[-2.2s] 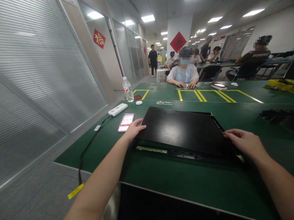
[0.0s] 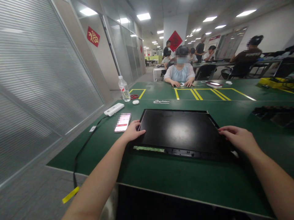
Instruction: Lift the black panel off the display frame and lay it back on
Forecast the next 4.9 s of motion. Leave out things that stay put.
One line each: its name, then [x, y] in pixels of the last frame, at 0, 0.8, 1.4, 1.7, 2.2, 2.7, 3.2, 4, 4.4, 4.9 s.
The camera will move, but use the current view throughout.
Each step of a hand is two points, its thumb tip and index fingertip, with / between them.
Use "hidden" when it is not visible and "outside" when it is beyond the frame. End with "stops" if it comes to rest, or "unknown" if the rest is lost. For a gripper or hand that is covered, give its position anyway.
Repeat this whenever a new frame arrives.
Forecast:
left hand: [145, 131]/[143, 126] [146, 132]/[143, 126] [144, 129]/[143, 123] [143, 128]/[142, 123] [140, 128]/[143, 123] [140, 127]/[142, 117] [141, 127]/[139, 118] [142, 128]/[139, 120] [142, 128]/[139, 120] [142, 122]/[139, 119]

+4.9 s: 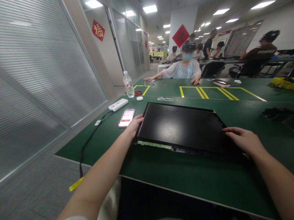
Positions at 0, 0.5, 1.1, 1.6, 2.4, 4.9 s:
flat black display panel: [185, 126] [185, 126] [185, 128] [185, 129] [183, 126] [271, 120]
left hand: [146, 118]/[143, 115] [148, 119]/[145, 115] [146, 123]/[146, 119] [149, 122]/[146, 121] [150, 118]/[147, 115] [152, 123]/[151, 119]
right hand: [227, 132]/[224, 132] [227, 132]/[224, 132] [227, 132]/[224, 132] [226, 133]/[224, 133] [226, 132]/[223, 131] [273, 129]/[281, 129]

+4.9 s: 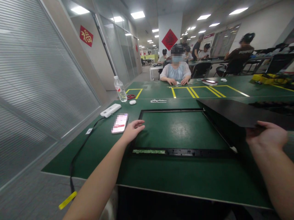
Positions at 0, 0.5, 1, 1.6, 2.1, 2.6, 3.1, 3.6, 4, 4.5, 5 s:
flat black display panel: [253, 114] [247, 114] [245, 114] [245, 114] [240, 108] [199, 114] [182, 123] [171, 124] [166, 122] [169, 124] [173, 125]
left hand: [146, 127]/[145, 123] [147, 132]/[147, 127] [146, 132]/[146, 128] [147, 132]/[145, 119] [144, 127]/[143, 118] [132, 114]/[140, 117] [130, 116]/[135, 115] [124, 114]/[127, 112] [126, 113]/[128, 110] [131, 113]/[134, 112] [137, 117]/[139, 115]
right hand: [255, 122]/[261, 122] [241, 126]/[250, 123] [240, 127]/[248, 123] [240, 128]/[248, 124] [246, 121]/[250, 116] [248, 119]/[249, 116] [225, 121]/[222, 119] [220, 122]/[213, 121] [222, 121]/[214, 118] [223, 120]/[218, 119] [224, 121]/[220, 121]

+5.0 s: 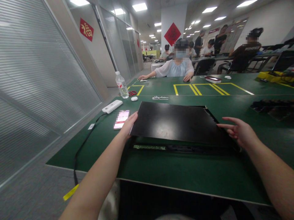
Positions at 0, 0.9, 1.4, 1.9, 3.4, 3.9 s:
right hand: [228, 119]/[223, 119] [226, 120]/[223, 120] [224, 121]/[222, 121] [221, 122]/[220, 123] [217, 125]/[217, 127] [217, 125]/[216, 128]

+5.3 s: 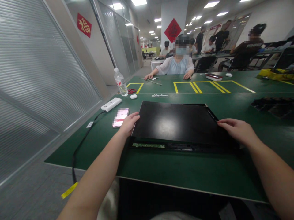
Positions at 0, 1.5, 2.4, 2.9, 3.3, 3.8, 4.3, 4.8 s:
left hand: [141, 117]/[140, 113] [146, 124]/[141, 120] [145, 125]/[141, 120] [147, 126]/[143, 115] [150, 132]/[151, 120] [152, 144]/[157, 130] [152, 143]/[156, 136] [152, 142]/[157, 135]
right hand: [219, 124]/[218, 125] [226, 117]/[220, 120] [227, 117]/[221, 121] [225, 117]/[219, 122] [223, 119]/[219, 122] stops

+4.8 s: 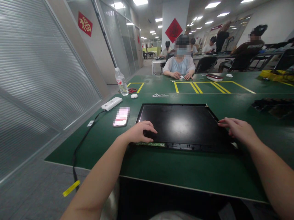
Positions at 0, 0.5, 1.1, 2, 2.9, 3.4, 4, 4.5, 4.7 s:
left hand: [153, 141]/[157, 135] [152, 141]/[157, 135] [152, 141]/[157, 136] [153, 141]/[156, 135] [153, 141]/[155, 137] [153, 140]/[153, 139] [147, 122]/[146, 122] [138, 122]/[138, 121] [137, 122]/[140, 121]

